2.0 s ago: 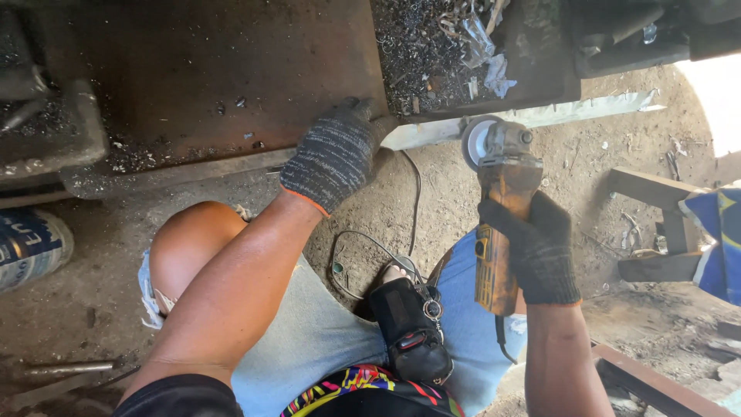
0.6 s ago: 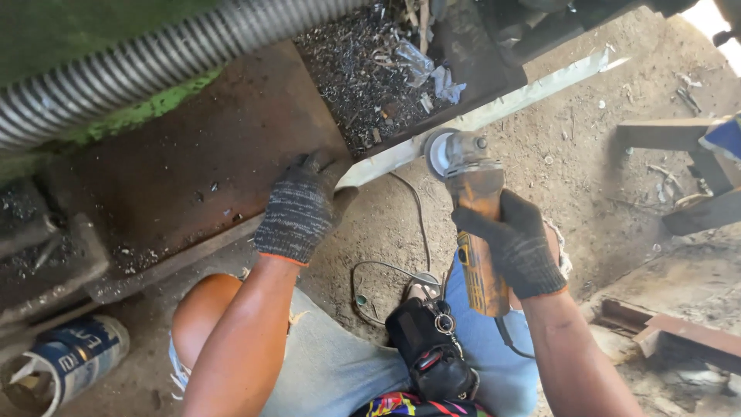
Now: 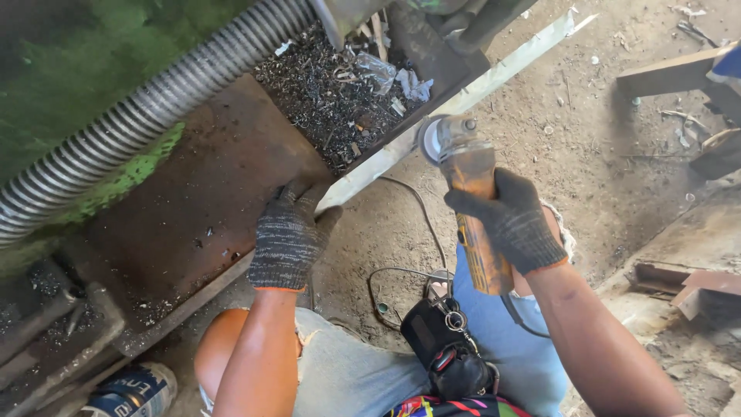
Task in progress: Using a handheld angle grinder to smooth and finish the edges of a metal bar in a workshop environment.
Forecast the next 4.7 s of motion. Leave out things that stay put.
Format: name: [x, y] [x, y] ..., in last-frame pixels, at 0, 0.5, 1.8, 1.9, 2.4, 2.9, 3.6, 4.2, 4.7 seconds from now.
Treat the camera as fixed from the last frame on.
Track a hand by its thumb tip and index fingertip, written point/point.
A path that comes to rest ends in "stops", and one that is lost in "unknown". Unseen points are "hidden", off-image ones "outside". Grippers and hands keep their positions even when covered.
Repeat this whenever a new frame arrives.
orange angle grinder: [472, 199] [490, 184] [462, 220] [472, 209] [488, 200] [478, 199] [444, 226] [449, 210] [454, 213]
long flat metal bar: [454, 108] [454, 108] [452, 111] [451, 111] [451, 110] [455, 110] [431, 124] [420, 130] [416, 132]
right hand: [449, 194]/[465, 184] [466, 173]/[482, 164] [445, 203]/[453, 195] [459, 193]/[464, 187] [468, 182]/[472, 187] [452, 188]/[464, 193] [421, 227]/[442, 225] [425, 215]/[444, 204] [436, 211]/[445, 215]

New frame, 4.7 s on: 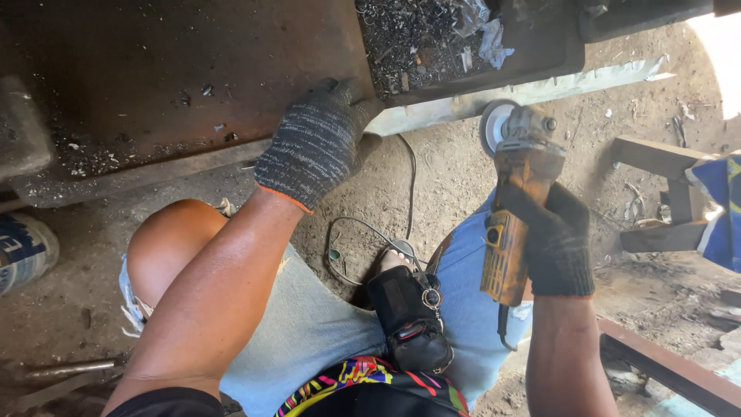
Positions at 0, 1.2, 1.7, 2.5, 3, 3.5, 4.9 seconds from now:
orange angle grinder: [520, 199] [501, 202] [472, 218] [466, 212] [469, 214] [474, 219] [473, 204]
right hand: [504, 189]/[503, 197] [476, 193]/[493, 196] [447, 220]/[467, 207] [449, 213]/[471, 201] [454, 215]/[471, 206] [460, 216]/[473, 209] [456, 205]/[472, 200]

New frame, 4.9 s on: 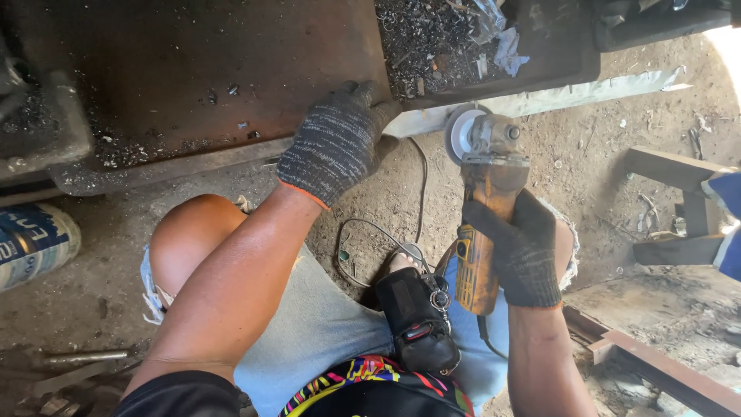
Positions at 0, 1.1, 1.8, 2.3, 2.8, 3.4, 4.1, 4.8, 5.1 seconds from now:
orange angle grinder: [487, 205] [548, 220] [516, 205] [468, 224] [473, 223] [477, 215] [463, 220] [461, 222] [460, 231]
long flat metal bar: [534, 102] [529, 100] [553, 98] [539, 104] [538, 106] [550, 100] [550, 102] [545, 102] [542, 102]
left hand: [397, 140]/[394, 115] [385, 145]/[393, 140] [397, 142]/[395, 111] [400, 144]/[389, 108] [399, 146]/[397, 114] [394, 141]/[393, 114] [397, 140]/[397, 115] stops
right hand: [471, 205]/[486, 202] [545, 248]/[608, 197] [495, 198]/[509, 197] [448, 224]/[471, 210] [450, 218]/[477, 207] [450, 215]/[479, 203] [436, 220]/[466, 204] [433, 221]/[459, 209] [430, 235]/[455, 222]

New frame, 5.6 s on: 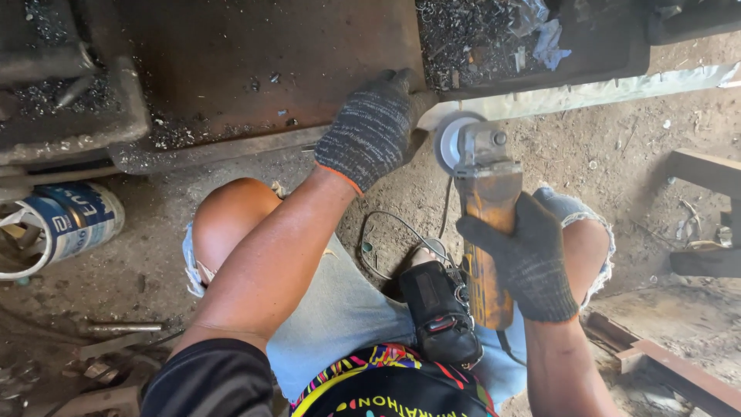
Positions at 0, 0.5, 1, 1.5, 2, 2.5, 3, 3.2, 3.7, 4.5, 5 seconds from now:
orange angle grinder: [486, 217] [487, 212] [491, 220] [501, 222] [507, 220] [504, 219] [517, 216] [490, 221] [622, 266] [730, 314] [718, 299]
long flat metal bar: [581, 95] [577, 100] [572, 101] [575, 100] [576, 101] [576, 101] [595, 96] [634, 93] [588, 104] [654, 99] [660, 58]
left hand: [423, 141]/[431, 110] [425, 139]/[429, 110] [428, 139]/[431, 105] [426, 139]/[431, 105] [425, 138]/[433, 104] [423, 137]/[430, 108] [432, 138]/[434, 106] [440, 137]/[428, 102] [429, 147]/[418, 105] [510, 159]/[475, 103] [517, 125]/[488, 84]
right hand: [463, 222]/[481, 228] [469, 220]/[478, 217] [476, 221]/[527, 244] [483, 223]/[501, 237] [489, 221]/[517, 240] [483, 219]/[503, 232] [487, 220]/[510, 221] [464, 223]/[495, 206] [619, 257]/[607, 242] outside/[716, 288] [737, 296]/[701, 272]

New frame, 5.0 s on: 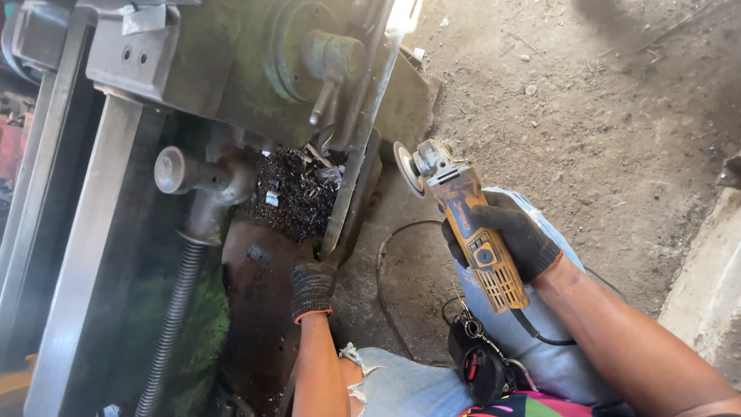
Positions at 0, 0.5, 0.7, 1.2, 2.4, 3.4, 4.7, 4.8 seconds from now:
orange angle grinder: [468, 220] [451, 229] [446, 231] [447, 232] [366, 300] [350, 318] [341, 329] [346, 330]
long flat metal bar: [364, 130] [362, 131] [361, 138] [353, 142] [316, 227] [313, 233] [316, 240] [318, 238]
left hand: [346, 244]/[326, 243] [345, 262]/[324, 257] [342, 265]/[319, 260] [325, 298]/[310, 286] [335, 304]/[319, 293] [332, 307]/[316, 297] [336, 303]/[318, 294] [338, 301]/[319, 294]
right hand: [454, 219]/[444, 219] [437, 230]/[430, 227] [431, 231]/[425, 227] [442, 222]/[429, 225] [368, 316]/[373, 301] [352, 338]/[356, 317] [342, 344]/[346, 330] [346, 343]/[348, 330]

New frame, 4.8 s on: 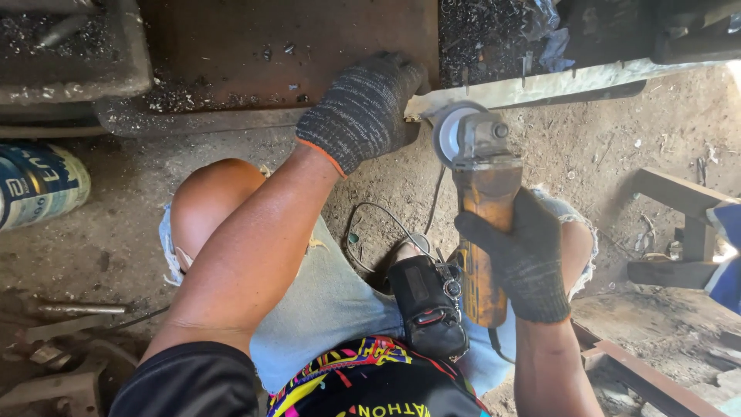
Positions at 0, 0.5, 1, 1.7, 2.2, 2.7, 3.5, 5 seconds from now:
orange angle grinder: [485, 211] [486, 214] [487, 204] [491, 200] [492, 210] [500, 213] [508, 201] [508, 194]
long flat metal bar: [565, 82] [565, 81] [562, 82] [563, 82] [563, 83] [567, 83] [596, 76] [591, 78]
right hand: [464, 218]/[472, 208] [466, 223]/[475, 212] [469, 215]/[473, 203] [471, 209]/[476, 195] [473, 217]/[477, 210] [482, 221]/[491, 220] [478, 206]/[502, 184] [475, 200]/[501, 179]

